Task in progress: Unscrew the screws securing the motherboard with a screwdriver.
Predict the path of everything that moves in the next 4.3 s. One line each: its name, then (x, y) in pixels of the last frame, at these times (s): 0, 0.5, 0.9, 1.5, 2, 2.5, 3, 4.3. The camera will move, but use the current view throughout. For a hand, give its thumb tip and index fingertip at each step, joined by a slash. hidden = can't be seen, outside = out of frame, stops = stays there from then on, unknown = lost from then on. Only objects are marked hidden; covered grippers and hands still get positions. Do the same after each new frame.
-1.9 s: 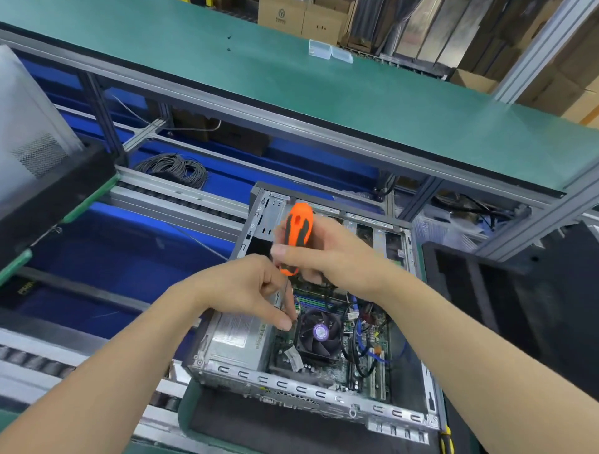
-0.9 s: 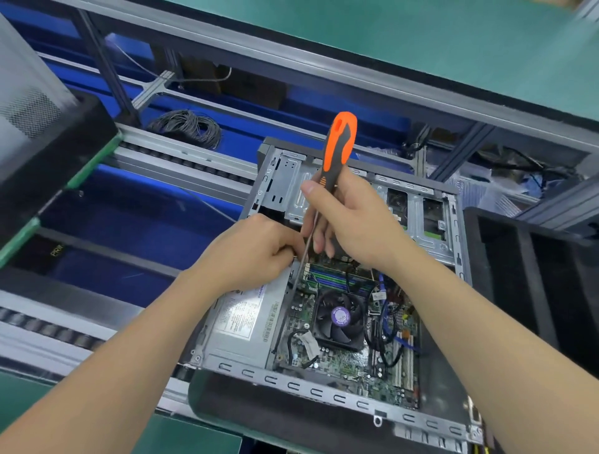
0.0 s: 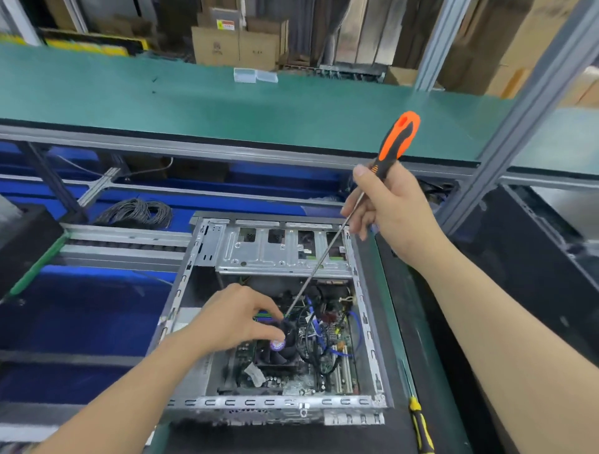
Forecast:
orange and black screwdriver: (372, 181) (400, 197) (382, 247) (378, 255) (411, 248) (371, 265) (373, 264) (368, 257)
bundle of blue and black cables: (325, 335) (325, 335) (336, 344) (314, 325) (293, 301) (270, 310) (276, 308) (250, 309)
left hand: (290, 337)/(282, 324) (278, 295)/(275, 305) (330, 326)/(325, 329) (313, 321)/(283, 321) (281, 295)/(270, 297) (253, 302)/(250, 294) (271, 299)/(258, 301) (255, 289)/(232, 298)
right hand: (357, 168)/(356, 178) (387, 185)/(387, 196) (368, 236)/(375, 246) (365, 244)/(369, 251) (398, 230)/(400, 238) (357, 254)/(359, 261) (361, 253)/(362, 258) (357, 248)/(359, 253)

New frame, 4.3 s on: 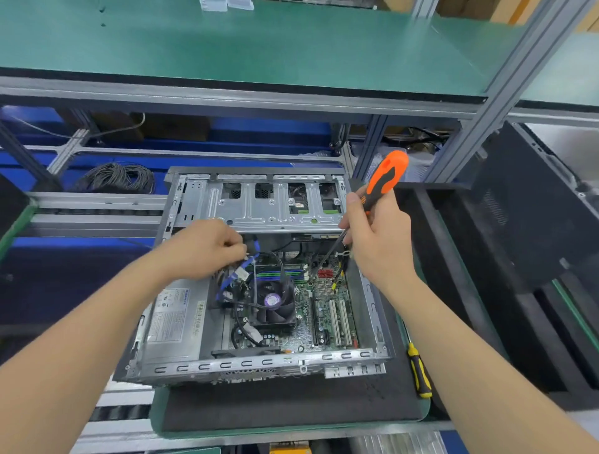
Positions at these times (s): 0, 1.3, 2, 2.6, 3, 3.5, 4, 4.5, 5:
orange and black screwdriver: (366, 204) (368, 203) (360, 203) (355, 203) (357, 203) (356, 202) (355, 203) (353, 203) (333, 206)
bundle of blue and black cables: (239, 269) (233, 272) (227, 261) stops
left hand: (243, 248)/(217, 258) (236, 237)/(227, 246) (329, 242)/(332, 244) (328, 245)/(328, 245) (330, 244)/(329, 244) (329, 242)/(329, 243) (328, 242)/(328, 245) (329, 243)/(327, 245) (331, 246)/(336, 254)
right hand: (353, 194)/(355, 200) (356, 191)/(358, 197) (347, 193)/(350, 199) (342, 194)/(345, 197) (343, 194)/(347, 198) (342, 193)/(345, 197) (342, 194)/(345, 198) (338, 197)/(340, 200) (310, 190)/(334, 202)

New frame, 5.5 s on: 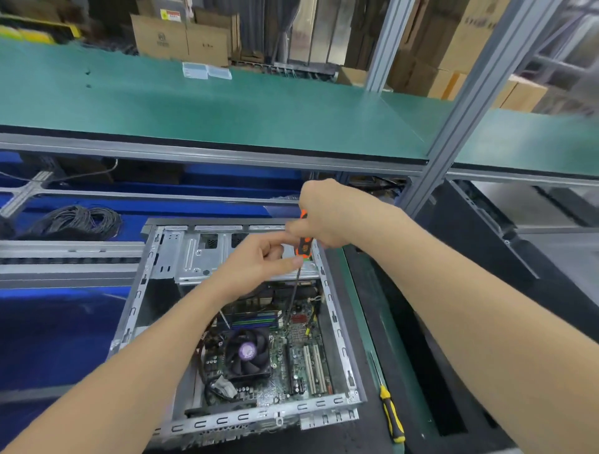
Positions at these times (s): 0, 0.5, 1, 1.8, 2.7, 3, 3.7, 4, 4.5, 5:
left hand: (300, 254)/(304, 242) (315, 263)/(302, 263) (326, 257)/(320, 266) (326, 258)/(321, 266) (322, 261)/(296, 271) (325, 256)/(327, 255) (325, 260)/(324, 261) (329, 255)/(329, 258) (326, 259)/(322, 271) (325, 255)/(324, 256)
right hand: (292, 224)/(312, 223) (320, 247)/(299, 251) (294, 225)/(309, 225) (270, 230)/(299, 233) (313, 257)/(297, 250) (312, 235)/(297, 221) (277, 239)/(301, 231) (297, 225)/(316, 230) (320, 247)/(304, 253) (299, 238)/(310, 235)

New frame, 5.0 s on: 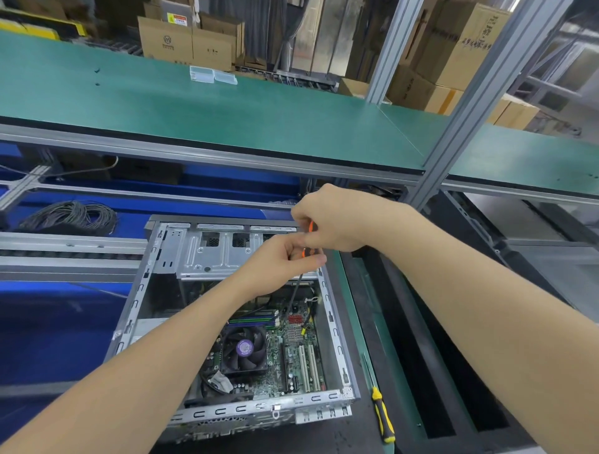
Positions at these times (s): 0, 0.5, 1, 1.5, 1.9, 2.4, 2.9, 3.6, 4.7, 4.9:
orange and black screwdriver: (306, 251) (311, 244) (299, 251) (319, 242) (342, 226) (338, 241) (333, 258) stops
left hand: (325, 255)/(324, 257) (328, 258)/(328, 267) (305, 275)/(302, 276) (258, 312)/(269, 313) (285, 325)/(284, 314) (271, 297)/(271, 317) (295, 304)/(307, 309) (300, 302)/(317, 297) stops
right hand: (301, 238)/(312, 235) (299, 245)/(310, 235) (299, 251)/(291, 235) (304, 235)/(311, 260) (324, 219)/(325, 245) (326, 233)/(334, 257) (322, 249)/(331, 269) stops

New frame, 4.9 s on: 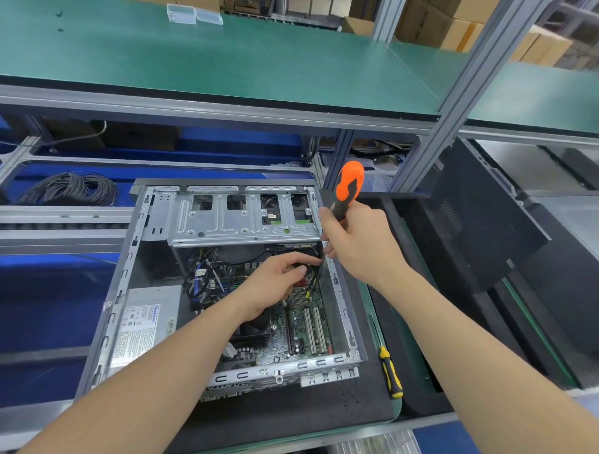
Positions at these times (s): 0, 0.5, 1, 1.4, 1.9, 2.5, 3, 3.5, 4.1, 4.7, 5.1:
left hand: (304, 264)/(320, 259) (303, 262)/(317, 261) (331, 245)/(336, 252) (332, 232)/(338, 236) (343, 219)/(337, 231) (335, 214)/(343, 215) (340, 214)/(352, 215) (337, 217)/(345, 223) (340, 216)/(353, 214) (331, 215)/(334, 221) (337, 217)/(348, 215)
right hand: (323, 205)/(334, 229) (316, 216)/(327, 234) (314, 193)/(351, 213) (321, 181)/(346, 179) (350, 212)/(335, 210) (348, 201)/(347, 208) (304, 168)/(360, 170) (348, 200)/(346, 211) (311, 172)/(335, 173) (324, 209)/(329, 199) (341, 198)/(338, 205)

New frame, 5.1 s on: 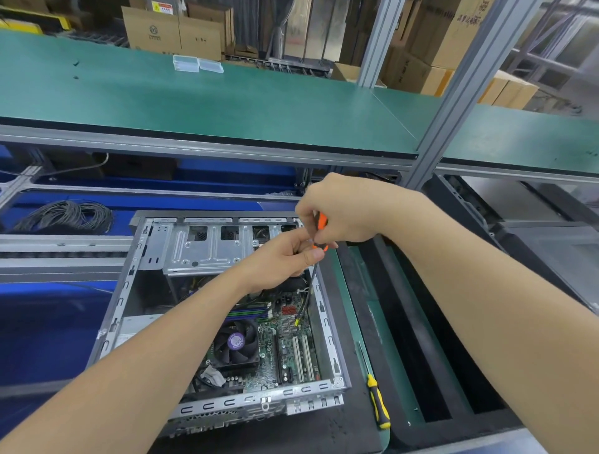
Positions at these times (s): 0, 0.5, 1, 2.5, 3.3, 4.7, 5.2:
orange and black screwdriver: (320, 240) (322, 246) (302, 239) (334, 200) (336, 201) (285, 267) (286, 273)
left hand: (321, 249)/(331, 246) (323, 248)/(330, 250) (307, 268)/(310, 272) (302, 322)/(294, 317) (284, 302)/(283, 311) (292, 312)/(292, 320) (290, 319)/(292, 325)
right hand: (322, 232)/(320, 238) (288, 212)/(324, 208) (289, 240)/(296, 244) (318, 192)/(321, 210) (322, 193)/(323, 211) (274, 260)/(277, 269) (273, 273)/(276, 277)

